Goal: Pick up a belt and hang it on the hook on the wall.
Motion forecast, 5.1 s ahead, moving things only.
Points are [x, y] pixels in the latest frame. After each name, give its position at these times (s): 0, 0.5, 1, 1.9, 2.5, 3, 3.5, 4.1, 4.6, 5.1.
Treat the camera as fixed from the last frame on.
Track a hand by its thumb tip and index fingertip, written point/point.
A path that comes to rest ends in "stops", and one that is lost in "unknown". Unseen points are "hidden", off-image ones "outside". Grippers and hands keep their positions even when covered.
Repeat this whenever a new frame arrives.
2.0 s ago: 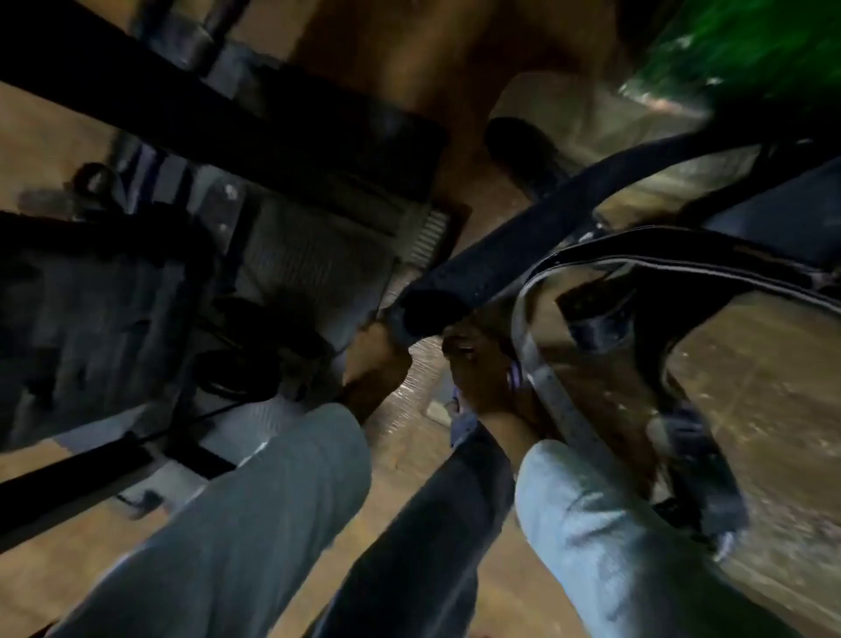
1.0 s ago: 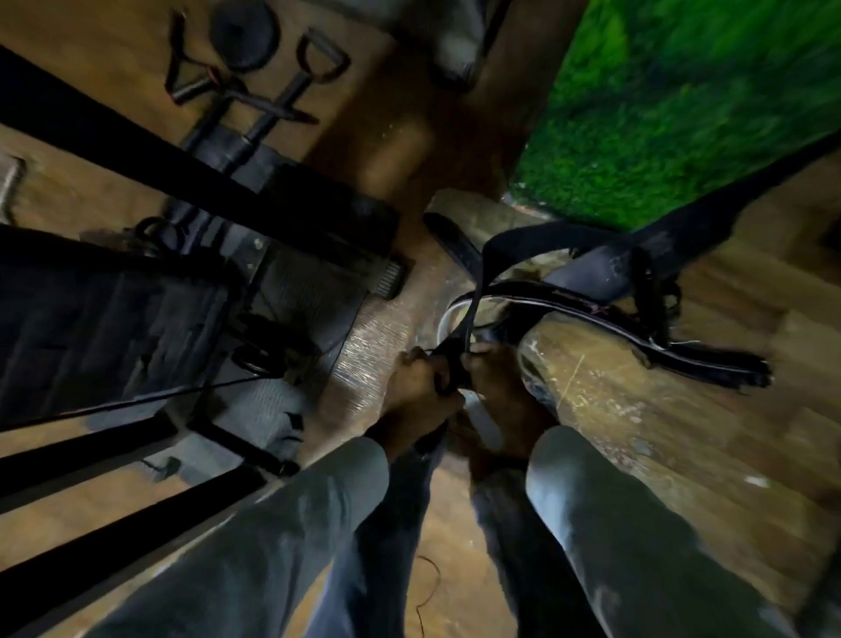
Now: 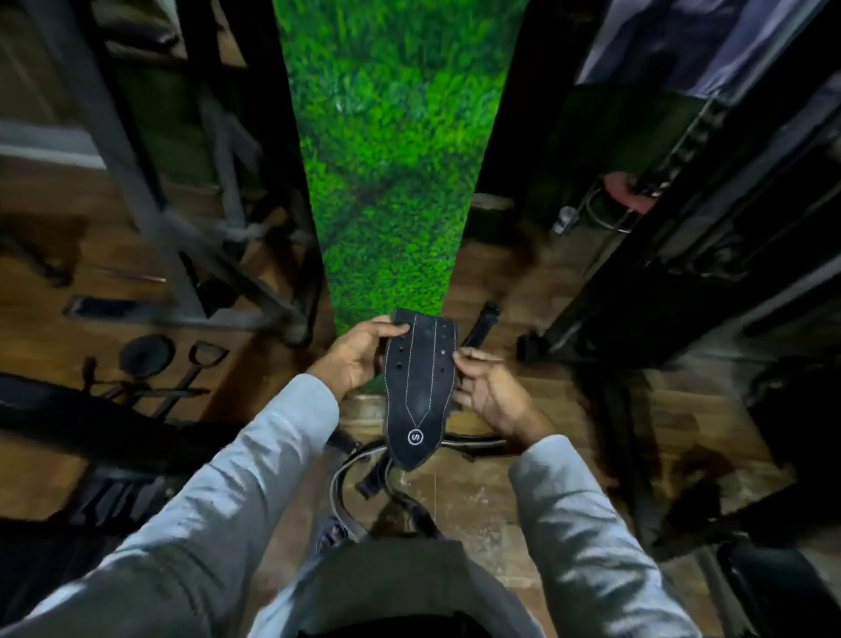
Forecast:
wide black USI weightlifting belt: [420, 368] [412, 324] [370, 317] [391, 287] [383, 349] [392, 341] [382, 335] [363, 347] [364, 359] [361, 360]
left hand: [411, 337]/[421, 326] [356, 279]/[401, 317] [368, 319]/[384, 280] [383, 337]/[396, 307] [387, 285]/[391, 263] [383, 307]/[365, 324] [369, 232]/[365, 211] [372, 253]/[367, 227] [375, 269]/[370, 240] [364, 261]/[360, 237]
right hand: [452, 359]/[445, 360] [404, 303]/[405, 290] [406, 277]/[375, 292] [413, 234]/[392, 250] [390, 306]/[388, 298] [387, 291]/[400, 278] [439, 259]/[425, 200] [424, 128]/[383, 167] [322, 123]/[336, 149] [393, 112]/[393, 111]

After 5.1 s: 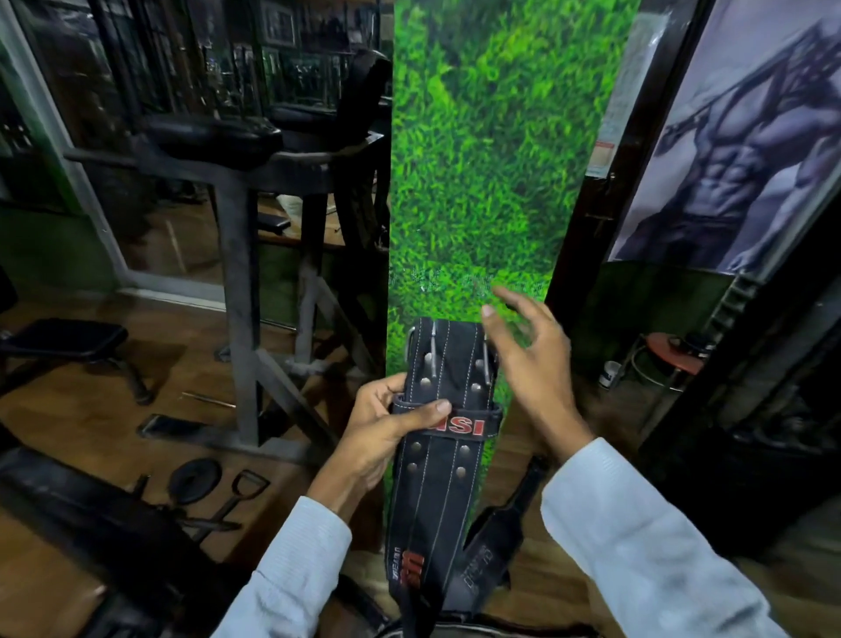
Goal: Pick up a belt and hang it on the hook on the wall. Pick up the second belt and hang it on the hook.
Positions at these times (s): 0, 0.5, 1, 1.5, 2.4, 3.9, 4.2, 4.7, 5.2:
wide black USI weightlifting belt: [428, 500] [432, 480] [448, 478] [508, 439] [669, 241] [585, 302] stops
black Tenstar belt with white stitching: [486, 624] [486, 624] [486, 624] [486, 624] [486, 624] [486, 624] [486, 624] [438, 627] [415, 623]
left hand: [451, 409]/[446, 388] [454, 402]/[453, 379] [476, 405]/[474, 379] [494, 237]/[508, 255] outside [524, 493]/[518, 484] [462, 630]/[456, 624] outside outside
right hand: [484, 305]/[480, 301] [492, 302]/[474, 345] [493, 319]/[480, 351] [551, 221]/[558, 215] outside [530, 484]/[532, 485] [482, 595]/[486, 609] unknown

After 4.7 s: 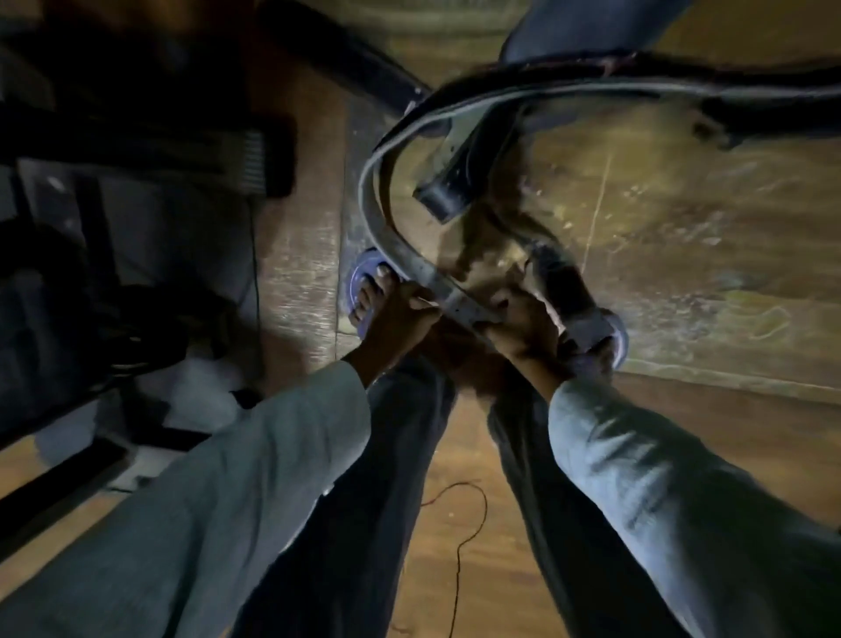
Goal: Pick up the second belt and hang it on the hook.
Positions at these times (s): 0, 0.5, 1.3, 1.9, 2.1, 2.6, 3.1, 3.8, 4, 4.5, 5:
black Tenstar belt with white stitching: [565, 79] [483, 82] hidden hidden hidden hidden hidden hidden hidden hidden hidden

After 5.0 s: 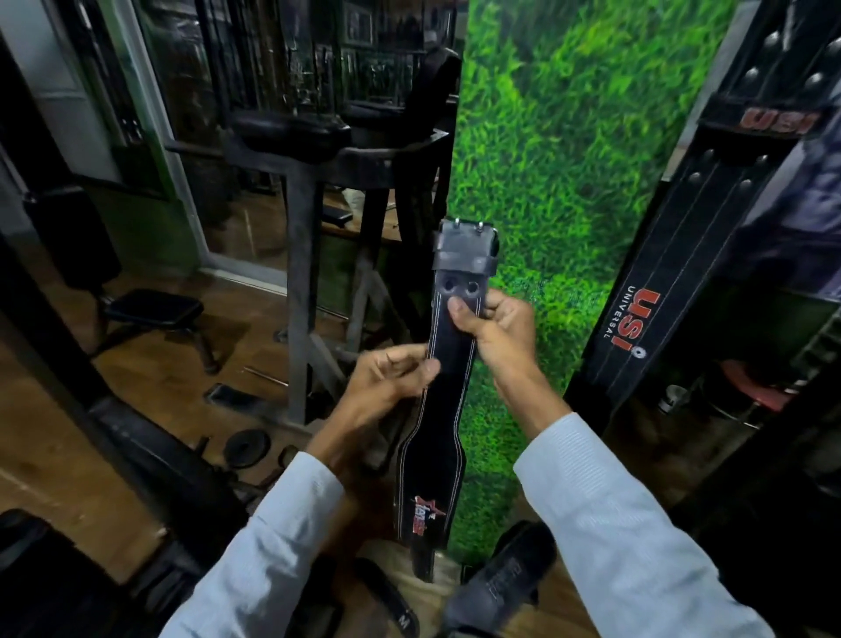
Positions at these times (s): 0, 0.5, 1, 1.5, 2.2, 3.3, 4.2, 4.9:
wide black USI weightlifting belt: [647, 303] [647, 303] [647, 303] [647, 303] [647, 303] [647, 303] [647, 303] [680, 297]
black Tenstar belt with white stitching: [432, 460] [422, 473] [405, 477] [422, 481] [435, 482] [554, 346] [583, 339] [593, 352]
left hand: [433, 372]/[440, 355] [439, 323]/[437, 299] [441, 325]/[441, 304] [454, 320]/[453, 295] [466, 317]/[460, 300] outside outside [660, 203]/[665, 203]
right hand: [446, 306]/[449, 301] [495, 298]/[481, 281] [561, 247]/[479, 280] [470, 265]/[463, 260] [504, 267]/[501, 282] [644, 146]/[664, 111] [682, 190]/[705, 129] [688, 276]/[712, 277]

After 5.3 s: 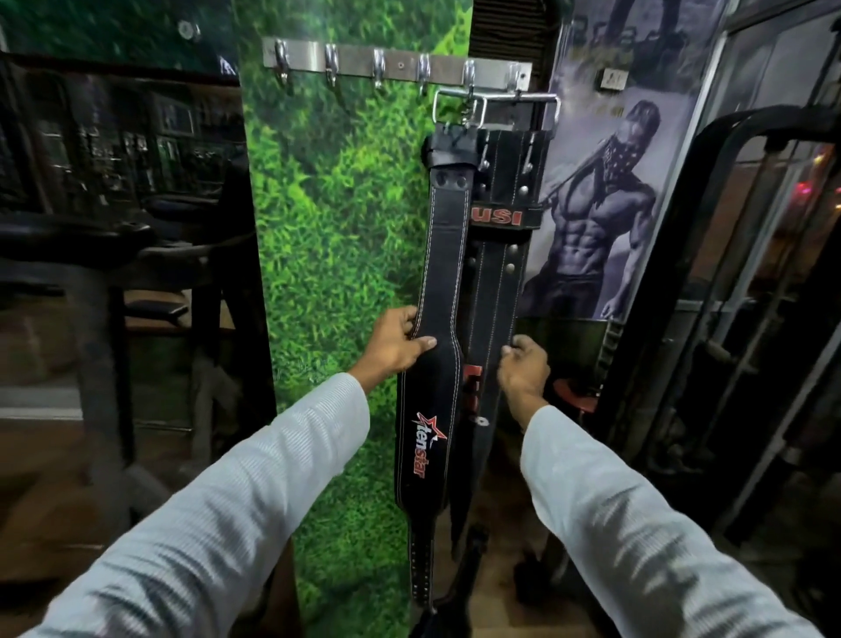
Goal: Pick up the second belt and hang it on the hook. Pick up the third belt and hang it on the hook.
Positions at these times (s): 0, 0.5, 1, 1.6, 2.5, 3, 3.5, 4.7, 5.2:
wide black USI weightlifting belt: [482, 368] [491, 386] [497, 388] [498, 389] [473, 391] [461, 401] stops
black Tenstar belt with white stitching: [428, 414] [424, 405] [419, 406] [437, 395] [435, 398] [431, 377] [423, 385] stops
left hand: [432, 345]/[431, 322] [423, 335]/[406, 309] [422, 332]/[411, 311] [441, 337]/[431, 321] [439, 359]/[433, 349] [414, 485]/[403, 478] outside outside outside
right hand: [510, 351]/[505, 346] [517, 350]/[507, 352] [519, 352]/[505, 345] [505, 354]/[491, 348] [490, 379]/[490, 368] [463, 494]/[470, 502] outside outside unknown

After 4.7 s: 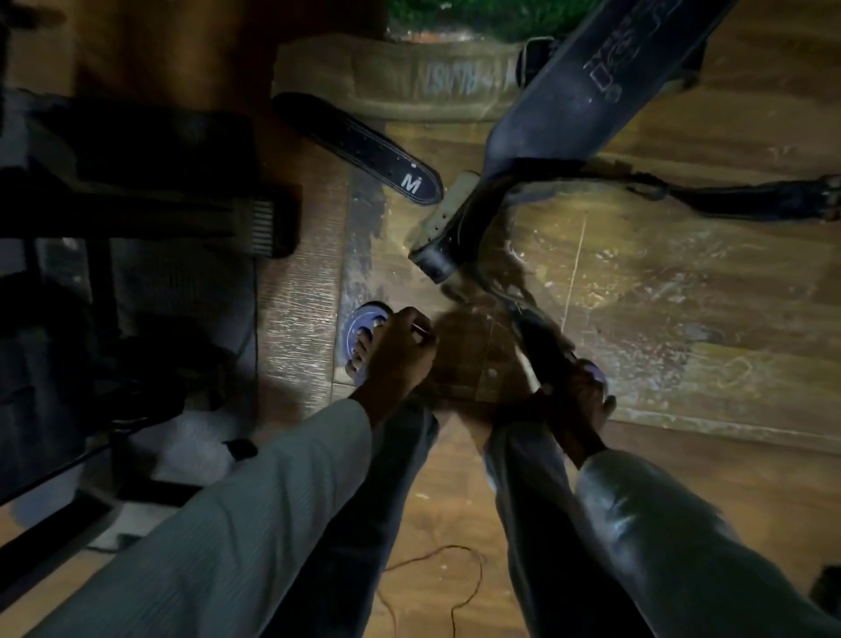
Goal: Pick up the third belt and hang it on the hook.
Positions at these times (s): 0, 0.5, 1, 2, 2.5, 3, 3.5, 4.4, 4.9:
worn black Tenstar leather belt: [519, 182] [517, 200] hidden hidden hidden hidden hidden hidden hidden
left hand: [436, 339]/[431, 339] [488, 428]/[487, 429] unknown

